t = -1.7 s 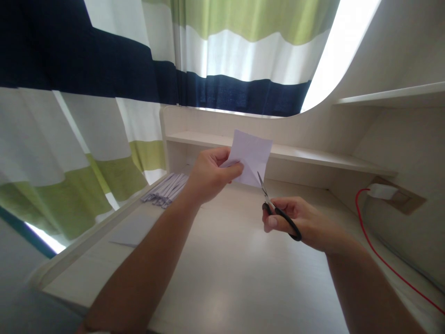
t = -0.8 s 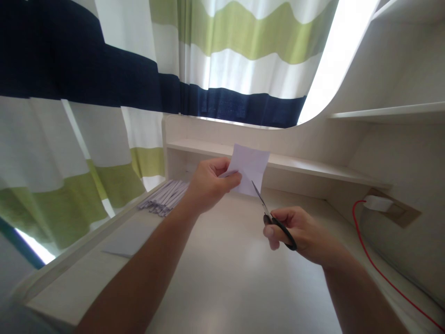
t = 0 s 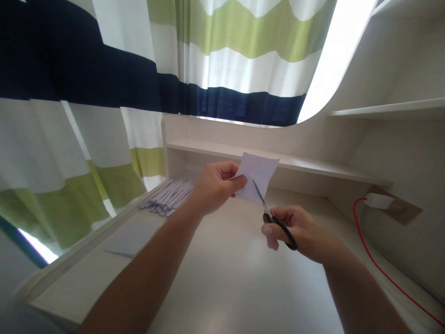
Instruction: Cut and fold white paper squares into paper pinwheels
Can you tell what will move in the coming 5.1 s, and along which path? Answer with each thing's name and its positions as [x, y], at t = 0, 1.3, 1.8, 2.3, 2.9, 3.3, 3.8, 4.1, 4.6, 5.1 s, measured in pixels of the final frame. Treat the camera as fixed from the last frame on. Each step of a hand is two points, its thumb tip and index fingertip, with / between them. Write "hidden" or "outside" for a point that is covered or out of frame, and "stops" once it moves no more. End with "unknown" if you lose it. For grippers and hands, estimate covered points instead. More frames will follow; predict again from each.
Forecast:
creased white paper square: [255, 176] [259, 180] [259, 178] [252, 175] [267, 197] [277, 185] [279, 185] [279, 186] [275, 192] [280, 185]
black-handled scissors: [271, 217] [273, 214] [273, 213] [307, 200] [309, 187] [322, 182] [320, 184] [314, 185] [304, 188] [319, 184]
left hand: [249, 179]/[246, 181] [252, 183]/[252, 184] [254, 183]/[253, 184] [247, 181]/[247, 180] [261, 193]/[255, 194] [257, 202]/[259, 174] [264, 190]/[259, 191] [264, 191]/[264, 188] [266, 192]/[267, 193] [255, 187]/[262, 180]
right hand: [259, 232]/[271, 242] [259, 226]/[276, 241] [258, 226]/[276, 240] [289, 215]/[298, 224] [280, 201]/[290, 199] [290, 191]/[299, 192] [288, 192]/[297, 193] [284, 195]/[295, 194] [277, 201]/[288, 198] [288, 194]/[298, 193]

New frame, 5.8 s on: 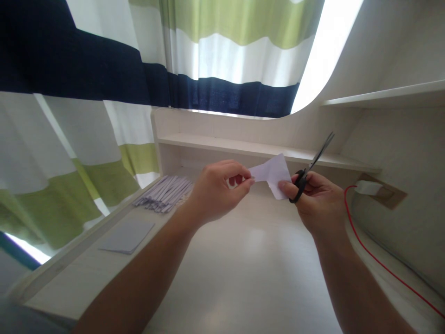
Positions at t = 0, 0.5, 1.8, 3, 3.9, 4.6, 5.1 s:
creased white paper square: [273, 174] [270, 178] [270, 179] [270, 176] [265, 179] stops
black-handled scissors: [307, 172] [298, 178] [306, 172] [313, 172] [305, 174] [308, 172] [303, 174]
left hand: [252, 182]/[252, 183] [253, 183]/[258, 182] [253, 188]/[263, 201] [260, 188]/[253, 178] [252, 183]/[249, 186] [250, 178]/[245, 185] [249, 177]/[245, 182]

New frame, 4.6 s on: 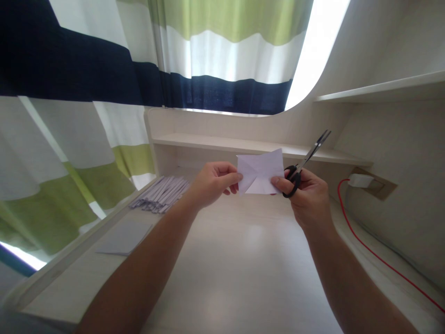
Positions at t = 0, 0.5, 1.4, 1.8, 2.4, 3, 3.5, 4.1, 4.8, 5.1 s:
creased white paper square: [259, 173] [258, 174] [251, 180] [247, 184] [233, 180] [232, 187] [230, 175] [232, 170] [226, 174] [226, 174]
black-handled scissors: [300, 168] [296, 169] [285, 172] [278, 176] [272, 200] [265, 207] [267, 207] [267, 207] [267, 210] [266, 211]
left hand: [245, 176]/[240, 182] [244, 174]/[240, 179] [245, 174]/[241, 167] [243, 175]/[241, 176] [228, 170]/[229, 169] [229, 178]/[232, 177] [225, 165]/[227, 163] [226, 162]/[227, 159] [219, 166]/[221, 162] [217, 165]/[219, 161]
right hand: [272, 180]/[281, 179] [269, 181]/[278, 179] [260, 188]/[271, 185] [257, 194]/[266, 190] [263, 213]/[266, 210] [262, 225]/[267, 219] [260, 224]/[264, 221] [259, 222]/[264, 222] [258, 228]/[265, 226] [258, 228]/[264, 226]

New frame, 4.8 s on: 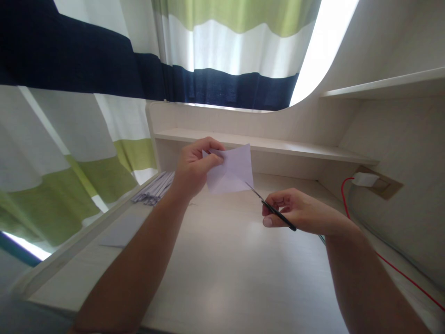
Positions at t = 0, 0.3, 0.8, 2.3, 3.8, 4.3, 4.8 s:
creased white paper square: [229, 169] [229, 169] [230, 171] [237, 174] [232, 170] [242, 163] [255, 165]
black-handled scissors: [270, 207] [270, 207] [268, 207] [270, 205] [272, 203] [286, 168] [298, 167]
left hand: [222, 161]/[224, 156] [221, 160]/[223, 155] [222, 161]/[225, 158] [231, 164]/[232, 161] [224, 160]/[227, 156] [231, 158]/[231, 153] [246, 165]/[243, 162]
right hand: [261, 224]/[267, 222] [261, 224]/[267, 222] [261, 227]/[267, 224] [263, 222]/[279, 223] [266, 221]/[279, 220] [265, 180]/[266, 179] [271, 173]/[275, 172]

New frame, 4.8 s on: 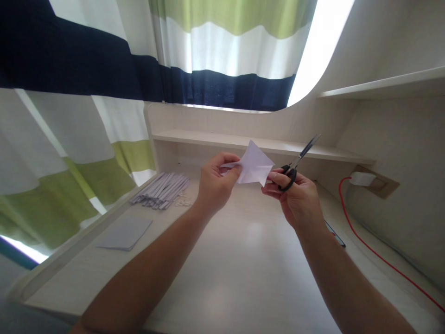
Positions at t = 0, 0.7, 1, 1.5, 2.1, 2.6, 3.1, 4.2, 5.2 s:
creased white paper square: [252, 165] [253, 174] [248, 174] [248, 176] [245, 176] [249, 180] [243, 177] [250, 182] [251, 179]
black-handled scissors: [295, 167] [295, 168] [293, 167] [286, 172] [269, 187] [274, 183] [282, 180] [269, 182] [279, 175]
left hand: [243, 166]/[241, 163] [252, 176]/[252, 172] [252, 172]/[248, 172] [251, 172]/[248, 176] [247, 172]/[246, 174] [250, 179]/[250, 184] [245, 177]/[245, 180] [252, 180]/[252, 188] [255, 177]/[254, 179]
right hand: [268, 173]/[272, 172] [266, 179]/[275, 174] [265, 180]/[271, 177] [261, 183]/[268, 180] [262, 194]/[263, 189] [261, 188]/[266, 184] [261, 191]/[271, 176] [254, 194]/[264, 191] [257, 187]/[269, 182]

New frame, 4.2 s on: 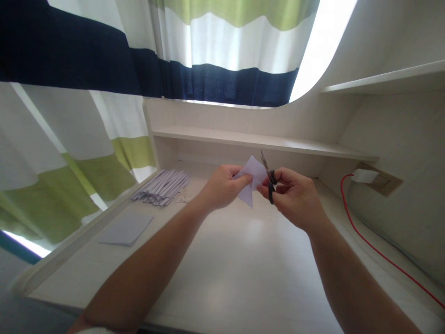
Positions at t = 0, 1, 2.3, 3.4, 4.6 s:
creased white paper square: [250, 178] [252, 176] [251, 176] [252, 179] [254, 164]
black-handled scissors: [270, 178] [281, 171] [290, 169] [298, 166] [298, 168]
left hand: [252, 177]/[253, 184] [255, 173]/[255, 176] [257, 173]/[255, 176] [258, 174]/[254, 177] [258, 168]/[254, 170]
right hand: [255, 190]/[265, 187] [258, 184]/[270, 178] [263, 181]/[275, 176] [270, 174]/[282, 172] [272, 171]/[279, 174]

